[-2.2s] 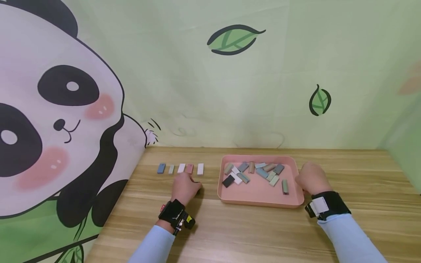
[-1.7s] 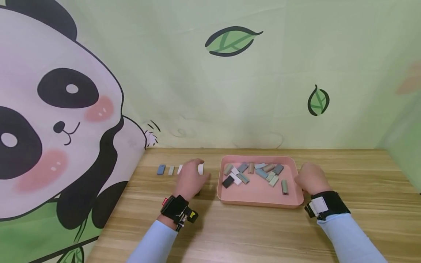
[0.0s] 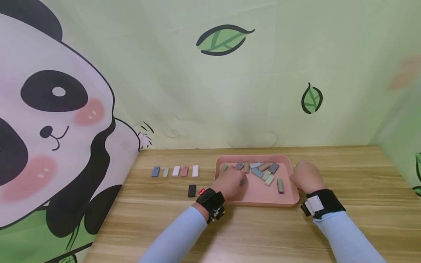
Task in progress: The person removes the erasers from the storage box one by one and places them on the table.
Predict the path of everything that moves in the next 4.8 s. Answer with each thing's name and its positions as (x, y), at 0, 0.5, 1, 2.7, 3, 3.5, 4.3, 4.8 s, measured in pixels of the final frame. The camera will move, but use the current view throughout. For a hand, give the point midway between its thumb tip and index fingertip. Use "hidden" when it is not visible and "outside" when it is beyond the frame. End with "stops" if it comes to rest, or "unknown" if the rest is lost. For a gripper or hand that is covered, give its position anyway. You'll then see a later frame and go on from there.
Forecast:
gray-green eraser: (242, 182) (246, 189) (245, 189) (179, 183) (179, 184) (179, 186) stops
left hand: (238, 178) (243, 184) (243, 184) (179, 182) (180, 182) (188, 165) (227, 165) (229, 173)

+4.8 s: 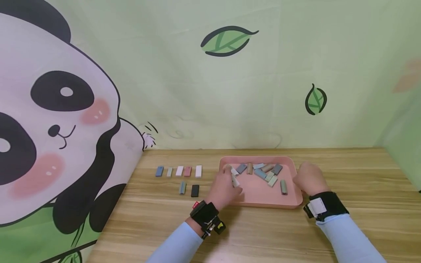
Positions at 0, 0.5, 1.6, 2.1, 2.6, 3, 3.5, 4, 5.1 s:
black eraser: hidden hidden (230, 182) (186, 168) (169, 180) (173, 182) (173, 184) hidden (173, 187)
left hand: (232, 173) (233, 183) (227, 181) (189, 165) (175, 177) (176, 179) (176, 182) (185, 164) (236, 178)

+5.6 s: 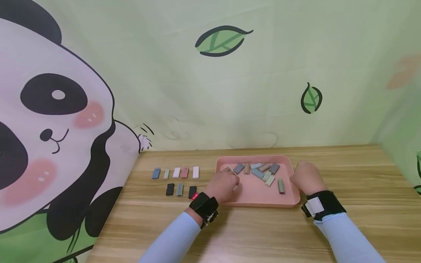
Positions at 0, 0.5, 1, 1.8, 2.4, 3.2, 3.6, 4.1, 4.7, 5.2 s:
white eraser: (236, 188) (238, 192) (228, 185) (161, 176) (161, 184) (161, 187) stops
left hand: (232, 181) (233, 188) (228, 182) (165, 172) (164, 180) (178, 159) (211, 154) (230, 165) (228, 172) (226, 169)

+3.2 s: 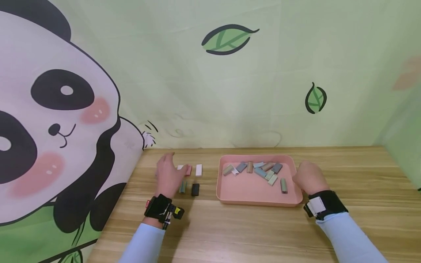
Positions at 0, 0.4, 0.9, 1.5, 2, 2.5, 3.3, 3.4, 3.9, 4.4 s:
tan and gray-blue eraser: (228, 170) (228, 170) hidden hidden hidden (233, 171) (171, 164) (163, 167) (155, 179) (156, 180)
left hand: (182, 157) (214, 152) (233, 163) (231, 170) (229, 168) (231, 168) (178, 160) (170, 162) (159, 175) (161, 175)

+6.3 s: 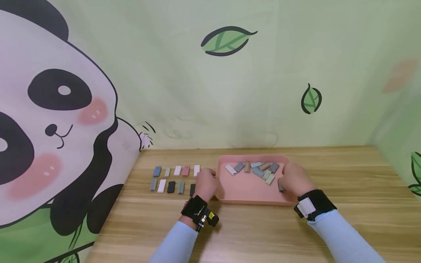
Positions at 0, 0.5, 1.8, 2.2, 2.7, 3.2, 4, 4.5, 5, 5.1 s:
green and purple eraser: (281, 186) (280, 184) (288, 170) (314, 163) (310, 165) (310, 167) stops
right hand: (273, 177) (273, 176) (279, 167) (300, 160) (300, 163) (296, 156) (259, 172) (259, 175) (264, 176) (265, 176)

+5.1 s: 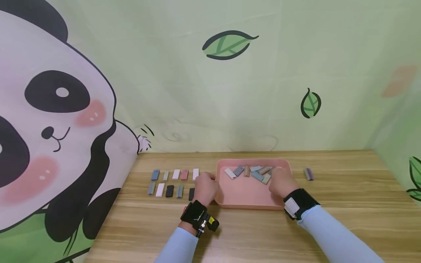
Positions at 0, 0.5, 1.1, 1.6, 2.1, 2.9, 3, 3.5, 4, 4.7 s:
pale green eraser: hidden (287, 170) (322, 164) (321, 169) (319, 169) (320, 172) stops
olive green eraser: (266, 179) (266, 179) (266, 179) (266, 179) (266, 179) (266, 179) (266, 179) (266, 179) (265, 181) (261, 171)
right hand: (264, 179) (276, 172) (311, 163) (309, 166) (308, 168) (298, 155) (292, 153) (267, 167) (260, 173) (251, 171)

